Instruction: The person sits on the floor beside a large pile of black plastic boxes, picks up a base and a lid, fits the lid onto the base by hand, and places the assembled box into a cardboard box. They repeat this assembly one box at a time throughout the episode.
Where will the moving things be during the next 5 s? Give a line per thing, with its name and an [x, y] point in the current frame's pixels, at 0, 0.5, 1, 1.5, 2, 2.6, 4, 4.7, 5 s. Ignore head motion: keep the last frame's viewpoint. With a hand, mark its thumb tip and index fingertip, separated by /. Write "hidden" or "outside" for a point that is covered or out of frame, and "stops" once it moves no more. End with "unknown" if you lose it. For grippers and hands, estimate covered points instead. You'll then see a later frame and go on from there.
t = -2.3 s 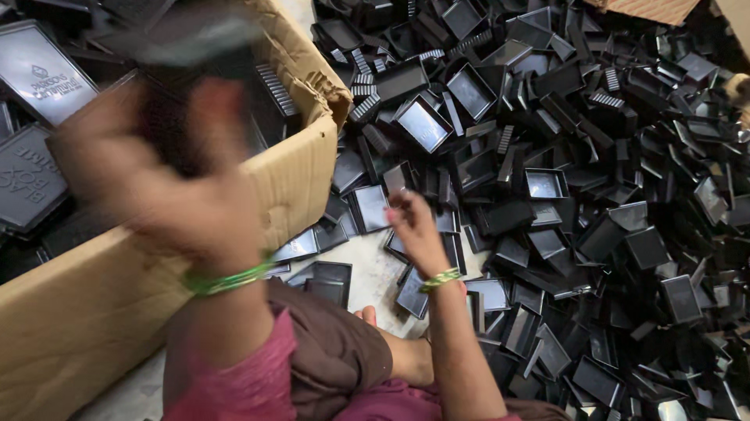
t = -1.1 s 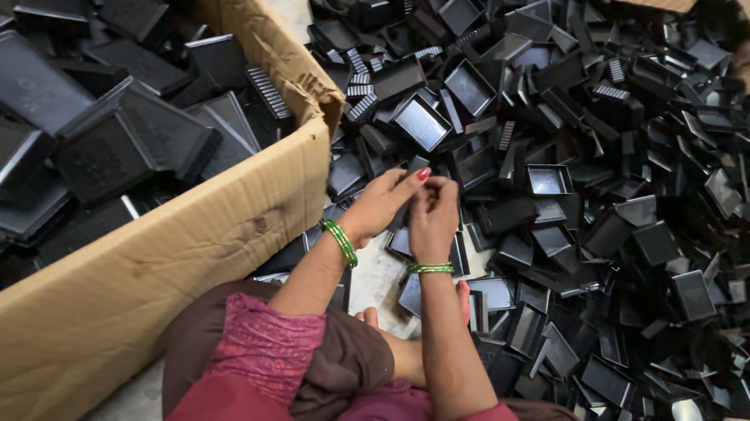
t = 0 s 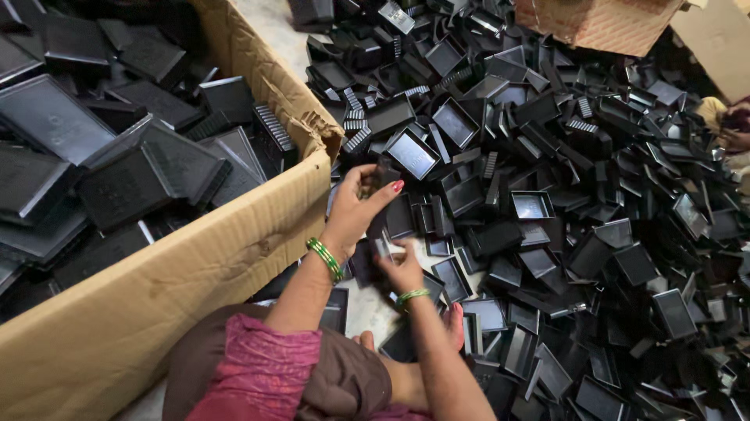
black plastic box half: [384, 179] [408, 213] [383, 214] [397, 217] stops
black plastic box lid: [384, 247] [421, 200] [409, 213] [410, 188] [411, 251] [413, 209] [451, 192] [81, 157] [51, 195]
black plastic box base: hidden hidden hidden hidden [388, 204] [397, 207] [452, 199] [81, 164] [50, 201]
shallow black plastic box half: hidden [365, 265] [365, 265] [365, 265] [365, 265] [365, 265] hidden [327, 256] [351, 259]
left hand: [396, 186]/[385, 168] [414, 205]/[409, 172] [401, 229]/[366, 198] [380, 192]/[358, 192] [375, 173]/[395, 183] [391, 183]/[412, 180] [443, 215]/[422, 197] [193, 142]/[247, 112] [226, 132]/[266, 112]
right hand: [382, 257]/[394, 239] [411, 239]/[433, 190] [400, 233]/[420, 201] [403, 223]/[409, 197] [439, 283]/[408, 233] [398, 235]/[425, 199] [484, 218]/[458, 211] [327, 284]/[347, 235] [338, 284]/[362, 248]

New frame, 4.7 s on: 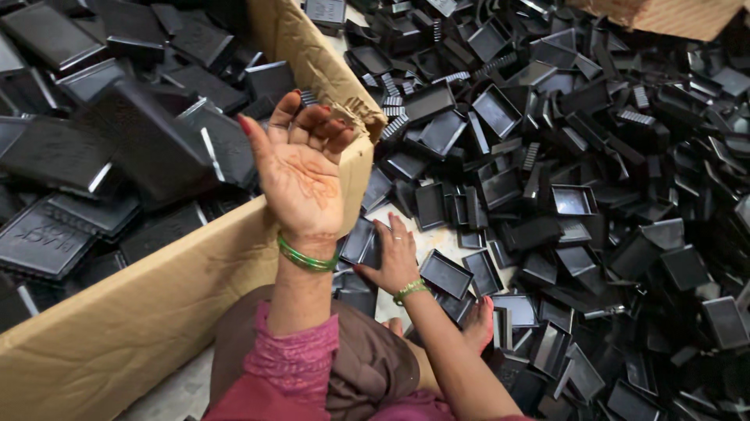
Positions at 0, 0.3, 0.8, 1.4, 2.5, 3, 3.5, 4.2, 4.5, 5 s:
black plastic box lid: [141, 138] [115, 173] [115, 173] [115, 173] hidden hidden hidden hidden hidden hidden
black plastic box base: [141, 145] [114, 178] [114, 178] [114, 178] hidden hidden hidden hidden hidden hidden
shallow black plastic box half: [359, 242] [381, 246] [422, 259] [586, 339] [522, 363] [517, 360] [515, 362] [520, 361] stops
left hand: [243, 126]/[293, 97] [272, 116]/[310, 97] [280, 116]/[312, 97] [287, 125]/[331, 115] [485, 301]/[510, 337] [492, 305]/[514, 345] [492, 301]/[519, 342] [488, 302]/[515, 341] [487, 301]/[513, 333] [489, 305]/[516, 329]
right hand: [357, 270]/[379, 222] [367, 270]/[392, 235] [400, 272]/[424, 238] [618, 345]/[591, 309] [557, 354]/[525, 329] [550, 350]/[521, 328] [546, 353]/[519, 332] [557, 356]/[525, 329] [559, 358]/[529, 330] [558, 358]/[531, 329]

